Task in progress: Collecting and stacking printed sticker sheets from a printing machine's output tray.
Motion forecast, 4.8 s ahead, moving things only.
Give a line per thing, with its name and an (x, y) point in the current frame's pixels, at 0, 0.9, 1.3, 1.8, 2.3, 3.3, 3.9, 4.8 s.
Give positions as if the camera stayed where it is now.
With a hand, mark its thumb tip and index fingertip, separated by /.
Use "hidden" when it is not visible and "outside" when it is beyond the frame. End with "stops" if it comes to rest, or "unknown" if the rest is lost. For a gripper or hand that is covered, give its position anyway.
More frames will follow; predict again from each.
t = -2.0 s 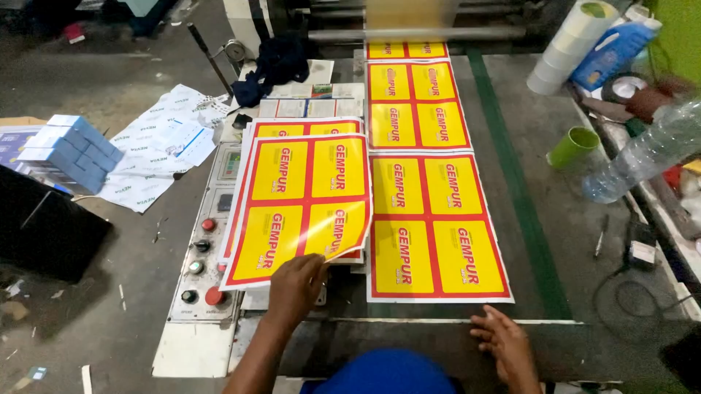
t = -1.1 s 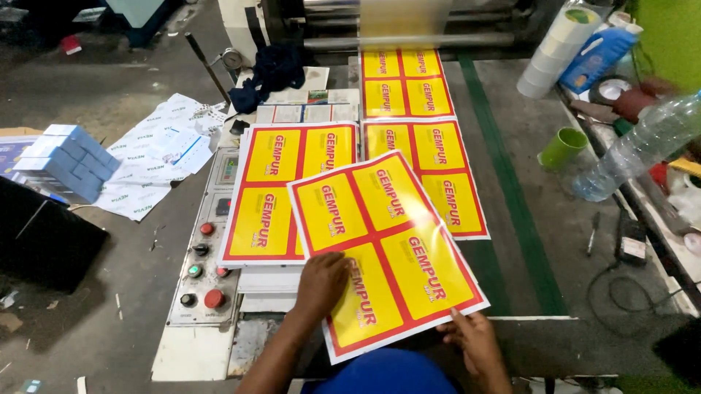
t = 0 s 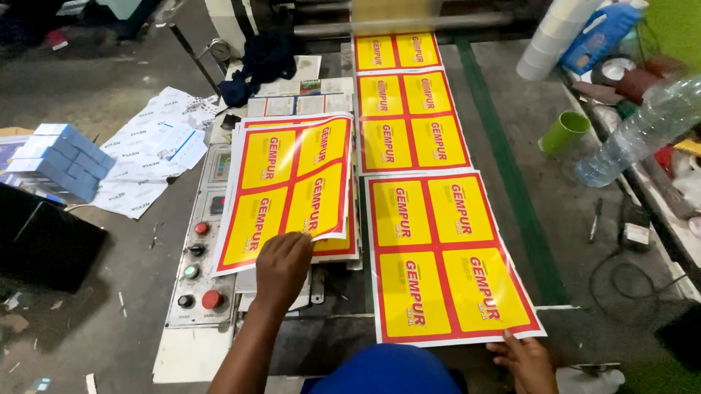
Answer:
yellow and red sticker sheet: (438, 252) (415, 191) stops
yellow and red sticker sheet: (290, 186) (306, 221) (340, 241) (405, 236) (440, 247) (424, 218) (399, 62) (399, 62)
yellow and red sticker sheet: hidden (272, 153) (272, 153) (272, 153) (288, 190) (292, 210) (321, 252) (427, 239)
left hand: (313, 244)/(309, 238) (362, 287)/(358, 283) (401, 310)/(396, 293) (327, 265)/(313, 247) (317, 270)/(312, 261) (320, 262)/(316, 259) (390, 299)/(384, 295) (326, 269)/(312, 242)
right hand: (507, 331)/(504, 329) (448, 303)/(441, 294) (421, 299)/(415, 298) (483, 304)/(479, 301) (515, 326)/(512, 321) (485, 277)/(480, 279) (412, 304)/(402, 294) (498, 310)/(493, 304)

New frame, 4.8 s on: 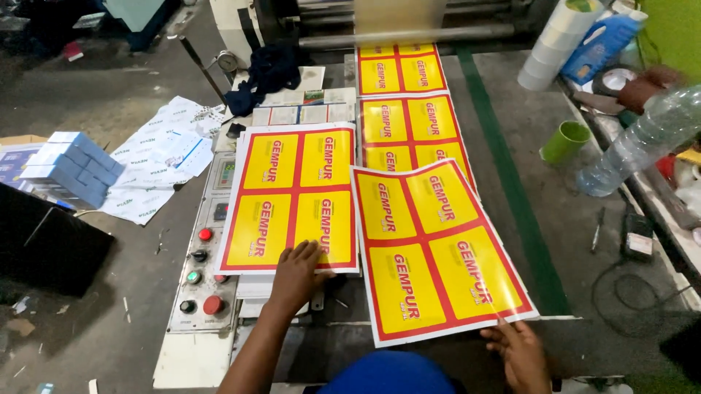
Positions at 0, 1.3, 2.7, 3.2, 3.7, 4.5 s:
yellow and red sticker sheet: (429, 243) (410, 123) stops
yellow and red sticker sheet: (294, 192) (296, 198) (442, 255) (436, 250) (412, 124) (412, 124)
yellow and red sticker sheet: hidden hidden (297, 194) (294, 192) (303, 205) (354, 235)
left hand: (331, 274)/(317, 247) (330, 269)/(327, 261) (328, 273)/(319, 260) (310, 247)/(305, 245) (321, 260)/(317, 258) (369, 288)/(363, 278)
right hand: (503, 320)/(498, 314) (471, 309)/(466, 302) (517, 336)/(513, 333) (503, 332)/(500, 330) (499, 313)/(496, 307) (442, 308)/(436, 300)

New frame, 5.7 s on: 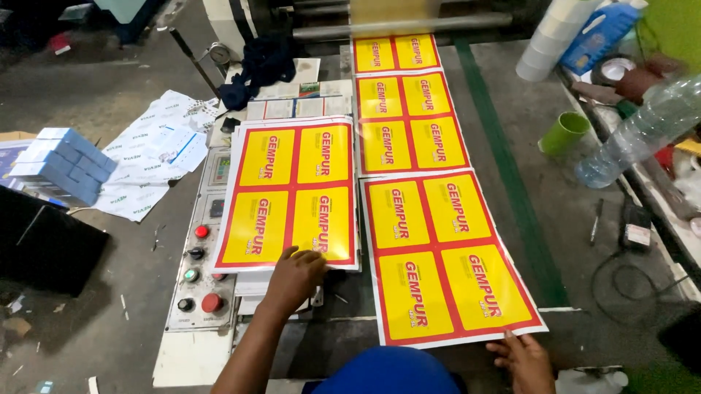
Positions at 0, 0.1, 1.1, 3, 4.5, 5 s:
yellow and red sticker sheet: (438, 250) (434, 250) (422, 190) (422, 190) hidden hidden
yellow and red sticker sheet: (290, 192) (291, 190) (309, 199) (391, 57) stops
yellow and red sticker sheet: hidden hidden (237, 195) (423, 246) (394, 130) (394, 130)
yellow and red sticker sheet: hidden hidden hidden (277, 207) (355, 223) (397, 239)
left hand: (322, 272)/(322, 265) (319, 271)/(322, 258) (353, 273)/(352, 266) (302, 250)/(297, 249) (344, 270)/(340, 263) (325, 274)/(318, 255)
right hand: (508, 330)/(505, 328) (499, 331)/(495, 329) (441, 299)/(437, 290) (501, 312)/(501, 304) unknown

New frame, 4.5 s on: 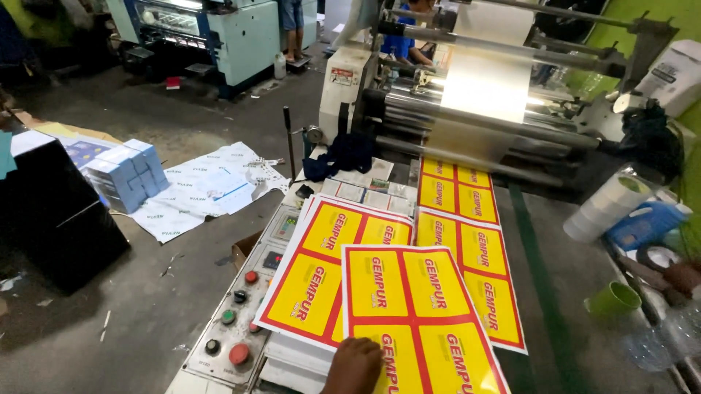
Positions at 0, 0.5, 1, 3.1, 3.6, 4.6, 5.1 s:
yellow and red sticker sheet: (416, 323) (457, 354) (491, 381) (513, 210) stops
yellow and red sticker sheet: (323, 263) (323, 263) (372, 283) hidden (494, 381) (522, 262) (522, 262)
yellow and red sticker sheet: hidden hidden hidden (357, 278) (359, 277) (381, 289) (400, 340)
left hand: (384, 368)/(380, 359) (365, 365)/(362, 342) (363, 345)/(363, 337) (373, 387)/(370, 350) (357, 356)/(360, 347) (407, 383)/(413, 369) outside

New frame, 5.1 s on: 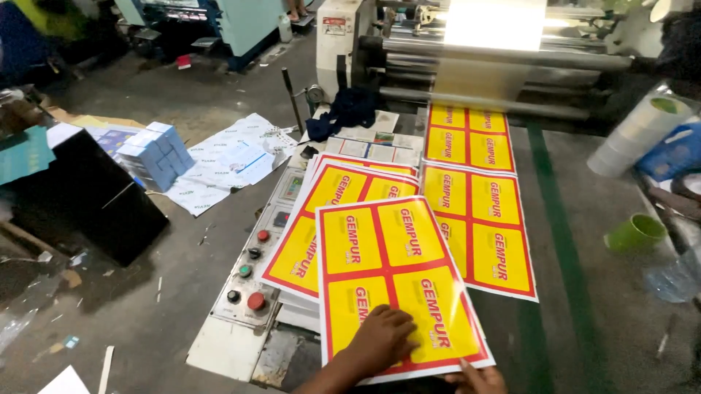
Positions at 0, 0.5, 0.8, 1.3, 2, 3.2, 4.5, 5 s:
yellow and red sticker sheet: (392, 279) (470, 298) (485, 312) (482, 292) (524, 135) stops
yellow and red sticker sheet: (312, 224) (349, 227) (359, 225) (362, 226) (405, 263) (487, 310) (477, 128) (477, 128)
yellow and red sticker sheet: hidden hidden hidden hidden (321, 207) (351, 220) (346, 214) (387, 266)
left hand: (414, 347)/(412, 330) (361, 321)/(360, 295) (351, 294)/(350, 286) (354, 286)/(351, 280) (431, 350)/(430, 339) (361, 307)/(358, 294) (329, 253)/(327, 248) (419, 355)/(423, 340)
right hand: (463, 358)/(461, 351) outside outside (533, 393)/(528, 392) (442, 357)/(435, 347) outside (513, 388)/(506, 381) (423, 358)/(416, 349)

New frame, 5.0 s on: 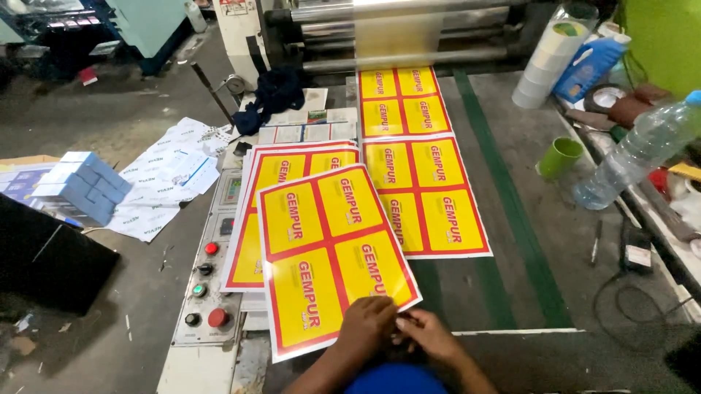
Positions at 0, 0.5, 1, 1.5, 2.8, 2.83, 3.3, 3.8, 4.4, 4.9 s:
yellow and red sticker sheet: (332, 252) (382, 258) (441, 269) (426, 255) (410, 177) stops
yellow and red sticker sheet: (283, 173) (283, 173) (301, 210) (293, 214) (298, 218) (306, 221) (366, 247) (441, 258) (428, 239) (426, 208)
yellow and red sticker sheet: hidden hidden hidden hidden hidden hidden (273, 213) (299, 218) (299, 219) (328, 239)
left hand: (393, 324)/(394, 309) (359, 298)/(355, 285) (321, 291)/(317, 282) (308, 280)/(305, 274) (340, 282)/(339, 274) (351, 288)/(350, 279) (398, 329)/(395, 309) (331, 303)/(325, 278) (314, 281)/(312, 274) (378, 303)/(374, 300)
right hand: (401, 324)/(394, 317) (463, 322)/(458, 319) (521, 351)/(520, 348) (497, 332)/(495, 331) (419, 309)/(413, 301) (415, 309)/(409, 300) (434, 316)/(429, 311) (511, 333)/(508, 334) (486, 305)/(483, 306) (434, 315)/(427, 308)

